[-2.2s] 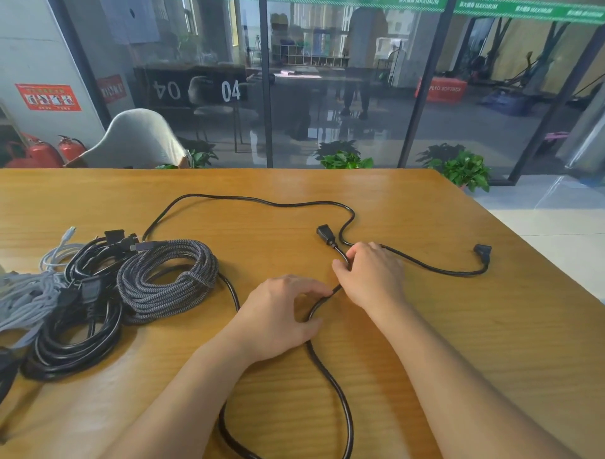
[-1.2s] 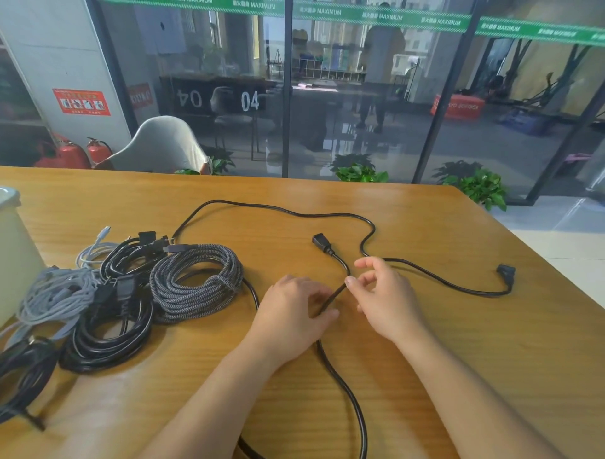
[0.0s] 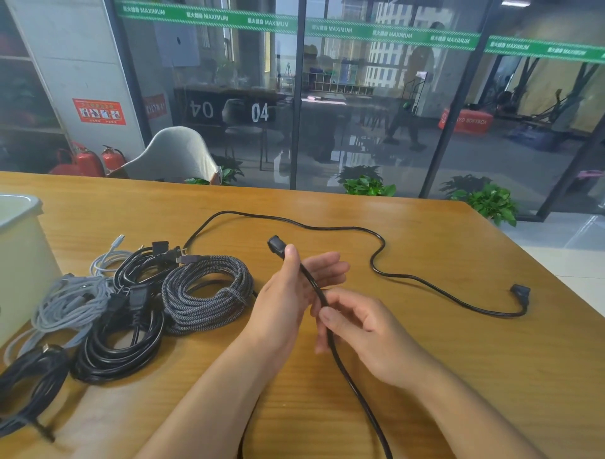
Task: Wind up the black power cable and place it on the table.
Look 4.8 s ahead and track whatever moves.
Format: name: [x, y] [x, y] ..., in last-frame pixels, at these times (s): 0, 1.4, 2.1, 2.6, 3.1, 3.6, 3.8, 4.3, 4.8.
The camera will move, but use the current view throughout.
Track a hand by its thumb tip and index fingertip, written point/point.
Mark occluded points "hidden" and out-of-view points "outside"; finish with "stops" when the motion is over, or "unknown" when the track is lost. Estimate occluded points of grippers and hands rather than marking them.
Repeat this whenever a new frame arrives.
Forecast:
black power cable: [317, 288] [363, 265] [325, 281] [310, 287] [313, 247] [335, 270] [327, 271] [353, 294] [347, 290]
left hand: [288, 247]/[335, 260] [344, 272]/[379, 300] [308, 253]/[346, 262] [304, 249]/[348, 262] [301, 235]/[300, 273] [317, 250]/[301, 291] [313, 250]/[298, 289] [348, 282]/[329, 326] [341, 278]/[322, 319]
right hand: [323, 309]/[316, 319] [386, 260]/[372, 279] [343, 290]/[335, 322] [320, 299]/[320, 338] [313, 318]/[331, 371] [389, 306]/[413, 325] [349, 327]/[352, 338] [368, 327]/[415, 332] [390, 334]/[406, 355]

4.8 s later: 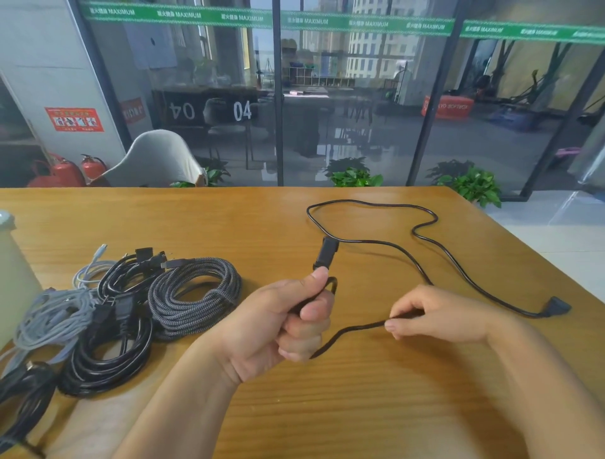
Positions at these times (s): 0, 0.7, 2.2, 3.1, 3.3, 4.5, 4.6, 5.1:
black power cable: [333, 282] [333, 275] [346, 282] [330, 278] [321, 301] [343, 293] stops
left hand: [324, 270]/[307, 312] [335, 275]/[340, 320] [338, 284]/[324, 323] [338, 278]/[334, 320] [333, 264]/[330, 313] [336, 295]/[319, 325] [341, 305]/[322, 333] [351, 310]/[337, 334]
right hand: [379, 322]/[396, 341] [349, 277]/[342, 295] [361, 307]/[390, 311] [348, 280]/[354, 309] [334, 284]/[340, 320] [384, 281]/[390, 297] [385, 294]/[389, 303] [358, 275]/[380, 293]

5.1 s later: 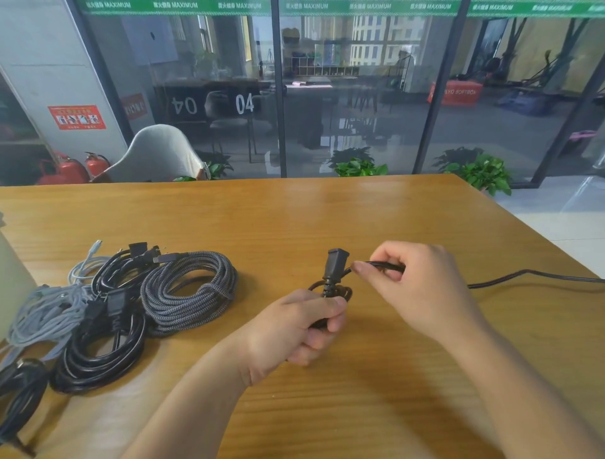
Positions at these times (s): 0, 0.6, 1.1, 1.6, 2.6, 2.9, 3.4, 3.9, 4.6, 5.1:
black power cable: [338, 290] [301, 255] [283, 275] [298, 273] [338, 281] [318, 272] [302, 272] [267, 282] [326, 266] [320, 271]
left hand: [346, 302]/[331, 328] [307, 264]/[310, 290] [288, 246]/[297, 272] [307, 243]/[311, 272] [353, 297]/[344, 322] [335, 277]/[334, 305] [301, 251]/[313, 283] [271, 235]/[281, 258] [319, 269]/[309, 300] [322, 283]/[302, 312]
right hand: [354, 266]/[378, 284] [338, 285]/[344, 318] [289, 334]/[305, 376] [297, 345]/[327, 374] [356, 256]/[379, 280] [340, 268]/[351, 303] [319, 301]/[318, 325] [277, 365]/[287, 398] [366, 289]/[390, 296] [383, 279]/[388, 272]

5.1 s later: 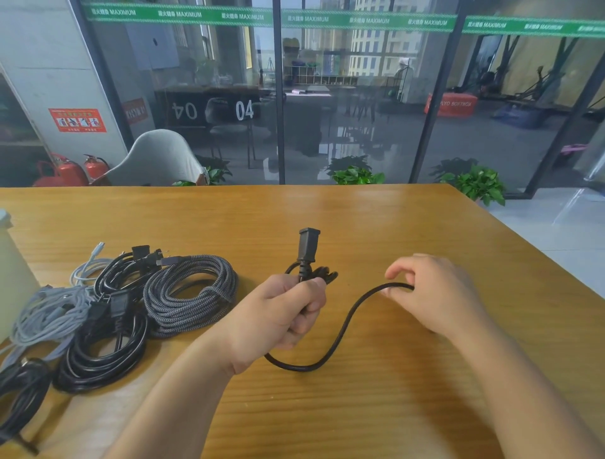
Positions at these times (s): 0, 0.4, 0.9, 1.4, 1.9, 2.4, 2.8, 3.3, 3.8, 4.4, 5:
black power cable: [320, 276] [315, 268] [338, 294] [328, 290] [342, 294] [352, 302] [345, 298] [335, 297] [337, 307] [337, 308] [330, 314]
left hand: [322, 287]/[302, 315] [324, 278]/[298, 310] [336, 300]/[316, 327] [338, 305]/[320, 327] [344, 315]/[317, 329] [367, 310]/[325, 338] [373, 293]/[356, 277] [312, 254]/[313, 269] [300, 253]/[301, 270] [312, 261]/[315, 271] [302, 257]/[304, 273]
right hand: [380, 285]/[385, 278] [312, 371]/[314, 358] [363, 274]/[380, 291] [361, 256]/[348, 269] [344, 295]/[351, 223] [357, 260]/[344, 260] [366, 251]/[367, 263] [385, 239]/[349, 259] [361, 278]/[345, 279] [344, 294]/[322, 279] [326, 279]/[324, 263]

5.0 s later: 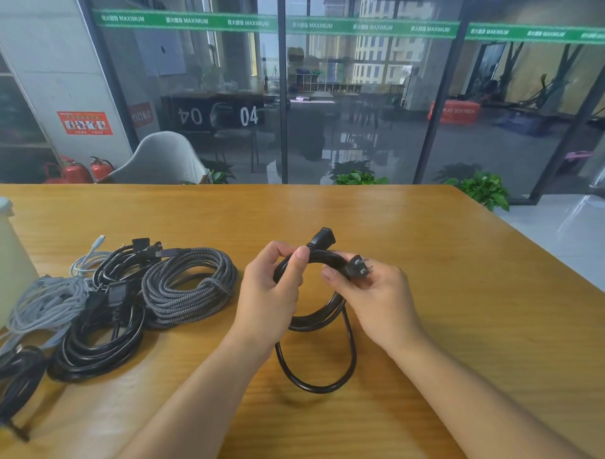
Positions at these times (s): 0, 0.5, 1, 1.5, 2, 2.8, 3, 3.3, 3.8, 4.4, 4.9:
black power cable: [329, 305] [337, 297] [339, 297] [339, 290] [339, 294] [333, 298] [331, 294] [337, 292] [360, 299] [346, 294] [337, 296]
left hand: [302, 247]/[304, 263] [304, 247]/[304, 266] [303, 245]/[300, 267] [308, 246]/[309, 260] [307, 247]/[308, 264] [305, 246]/[307, 265] [299, 243]/[301, 263] [308, 246]/[309, 268] [340, 263]/[332, 285] [320, 256]/[315, 278] [321, 250]/[328, 269]
right hand: [326, 270]/[324, 254] [419, 221]/[393, 238] [487, 218]/[452, 231] [403, 236]/[392, 245] [346, 273]/[327, 275] [325, 278]/[342, 264] [340, 266]/[337, 252] [408, 221]/[385, 234] [487, 209]/[462, 224] [377, 251]/[376, 252] [348, 295]/[332, 284]

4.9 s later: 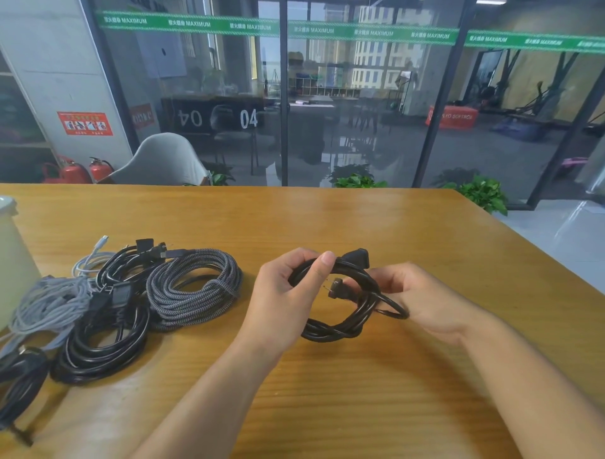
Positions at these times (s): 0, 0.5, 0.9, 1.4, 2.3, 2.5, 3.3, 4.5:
black power cable: [345, 298] [340, 296] [338, 284] [339, 276] [345, 280] [341, 279] [337, 288] [339, 285]
left hand: [330, 252]/[337, 271] [324, 251]/[330, 261] [323, 252]/[328, 254] [320, 252]/[322, 251] [323, 256]/[328, 275] [316, 252]/[325, 271] [322, 273]/[329, 257] [334, 292]/[335, 247]
right hand: [355, 297]/[339, 287] [372, 298]/[325, 283] [341, 273]/[346, 246] [360, 252]/[359, 224] [437, 217]/[428, 213] [407, 233]/[409, 221] [353, 261]/[352, 245] [357, 257]/[351, 251]

